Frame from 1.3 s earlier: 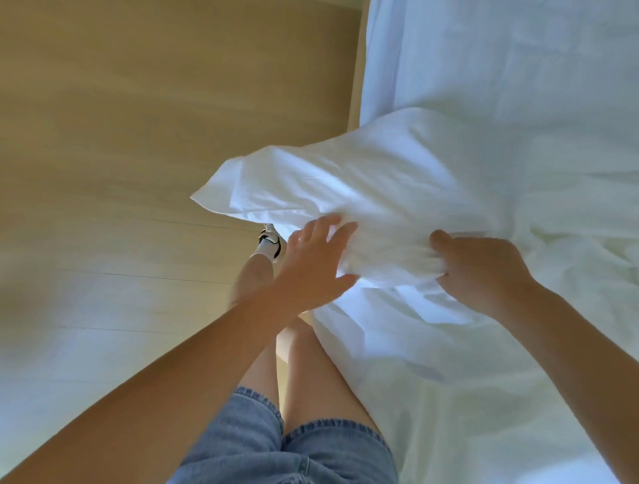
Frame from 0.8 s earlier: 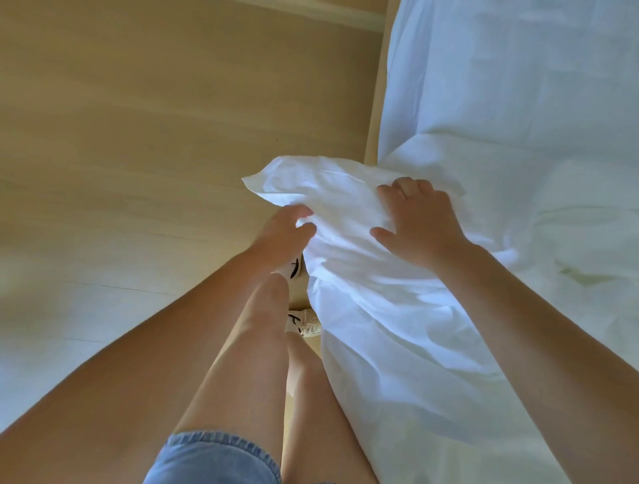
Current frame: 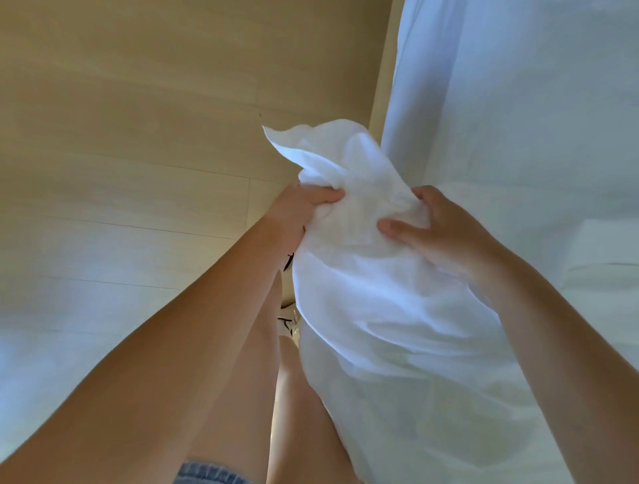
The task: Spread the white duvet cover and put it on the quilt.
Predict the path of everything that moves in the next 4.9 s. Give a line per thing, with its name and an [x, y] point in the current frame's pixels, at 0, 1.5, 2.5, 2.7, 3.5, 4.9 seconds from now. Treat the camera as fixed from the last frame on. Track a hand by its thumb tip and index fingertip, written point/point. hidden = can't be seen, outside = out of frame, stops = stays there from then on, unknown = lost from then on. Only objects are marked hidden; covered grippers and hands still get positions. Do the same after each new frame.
white duvet cover: [419, 319] [422, 324] [459, 337] [461, 322] [465, 313] [453, 331]
left hand: [342, 198]/[345, 185] [334, 149]/[343, 155] [398, 180]/[398, 162] [378, 111]/[363, 145] [375, 201]/[347, 198] [361, 171]/[373, 190]
right hand: [377, 220]/[396, 197] [378, 216]/[380, 233] [459, 205]/[442, 248] [495, 174]/[474, 212] [478, 248]/[477, 268] [354, 223]/[345, 223]

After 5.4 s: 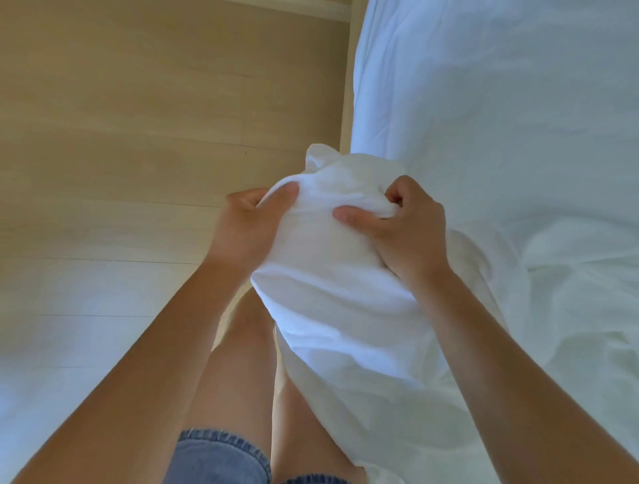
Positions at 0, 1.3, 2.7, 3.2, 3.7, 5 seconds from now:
white duvet cover: [399, 329] [389, 357] [395, 375] [390, 353] [384, 358] [388, 361]
left hand: [293, 183]/[274, 224] [253, 299]/[237, 328] [270, 353]/[266, 301] unknown
right hand: [337, 208]/[389, 213] [326, 266]/[334, 272] [350, 330]/[343, 318] [308, 304]/[314, 294] [287, 280]/[301, 284] [324, 236]/[330, 258]

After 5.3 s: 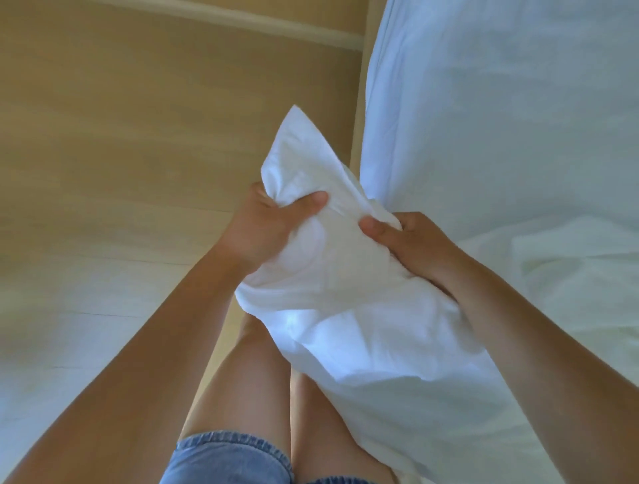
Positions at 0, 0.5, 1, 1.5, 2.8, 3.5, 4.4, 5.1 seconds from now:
white duvet cover: [419, 329] [551, 368] outside [494, 101] [543, 168] outside [637, 416] outside
left hand: [326, 191]/[315, 203] [550, 114]/[503, 139] outside outside outside outside outside outside
right hand: [358, 216]/[361, 246] [529, 206]/[510, 240] outside outside [497, 16]/[524, 17] outside outside outside

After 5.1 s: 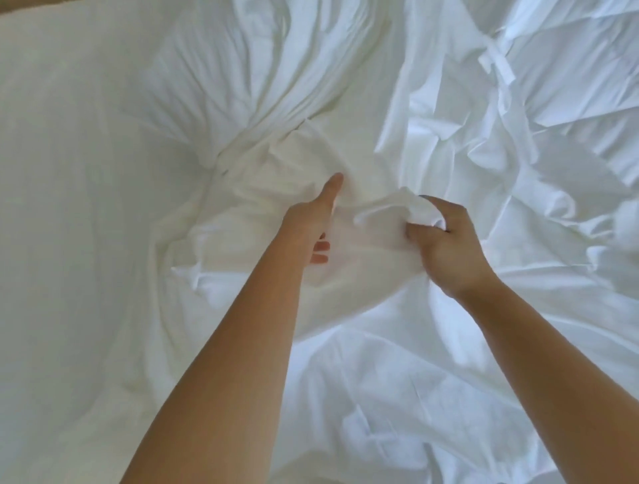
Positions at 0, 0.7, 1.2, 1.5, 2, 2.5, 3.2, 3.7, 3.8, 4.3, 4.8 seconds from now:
white duvet cover: [359, 259] [411, 166] [428, 171] [465, 191] [428, 174] [360, 227] [285, 264] [230, 347] [207, 366] [201, 422] [197, 438]
left hand: [346, 176]/[332, 217] [509, 162]/[498, 185] [554, 134]/[573, 149] [408, 121]/[405, 165] [501, 135]/[521, 149] [314, 218]/[294, 212] [153, 262]/[162, 273] [137, 399]/[117, 397] [116, 426]/[104, 431] [86, 405]/[90, 414] [98, 459]/outside
right hand: [406, 227]/[400, 237] [496, 157]/[500, 150] [572, 101]/[538, 131] [516, 119]/[507, 128] [513, 96]/[499, 141] [463, 167]/[468, 177] [211, 287]/[237, 286] [210, 308]/[219, 303] [174, 336]/[181, 327] [118, 408]/[155, 355] [141, 395]/[179, 377]

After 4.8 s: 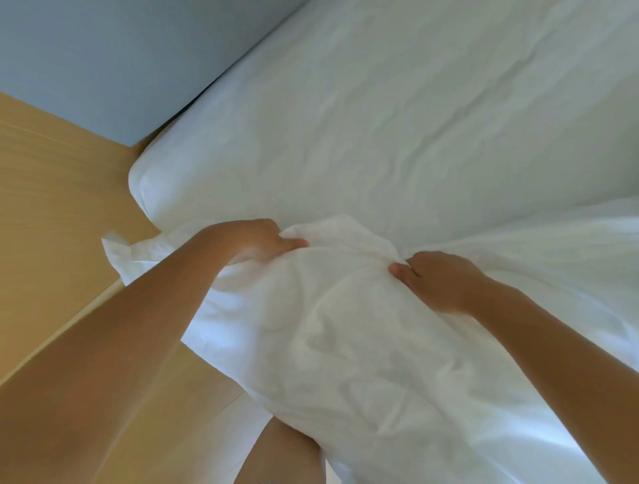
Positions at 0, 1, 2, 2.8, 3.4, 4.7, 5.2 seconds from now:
white duvet cover: [379, 339] [376, 300] [329, 226] [338, 217] [562, 296] outside outside
left hand: [308, 240]/[281, 254] [321, 166]/[271, 189] [286, 90]/[266, 119] [298, 136]/[292, 165] [536, 174]/[527, 159] outside outside
right hand: [390, 259]/[405, 277] [395, 227]/[443, 236] [383, 104]/[393, 129] [352, 144]/[387, 159] [581, 213]/[609, 187] outside outside

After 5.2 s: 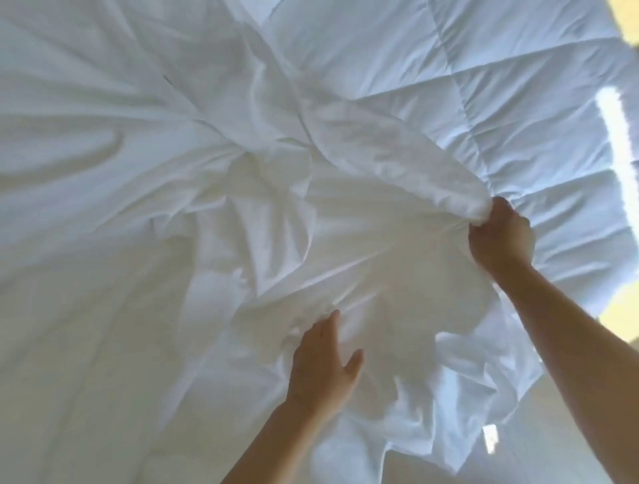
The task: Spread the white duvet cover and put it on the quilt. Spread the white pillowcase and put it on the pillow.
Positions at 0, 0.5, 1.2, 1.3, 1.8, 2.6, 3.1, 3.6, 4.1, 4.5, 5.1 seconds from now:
white duvet cover: [250, 259] [257, 305] [57, 235] stops
left hand: [360, 343]/[335, 301] [373, 412]/[347, 373] outside outside outside outside outside outside outside outside outside
right hand: [477, 222]/[485, 218] [527, 336]/[530, 339] outside outside outside outside outside outside outside outside outside

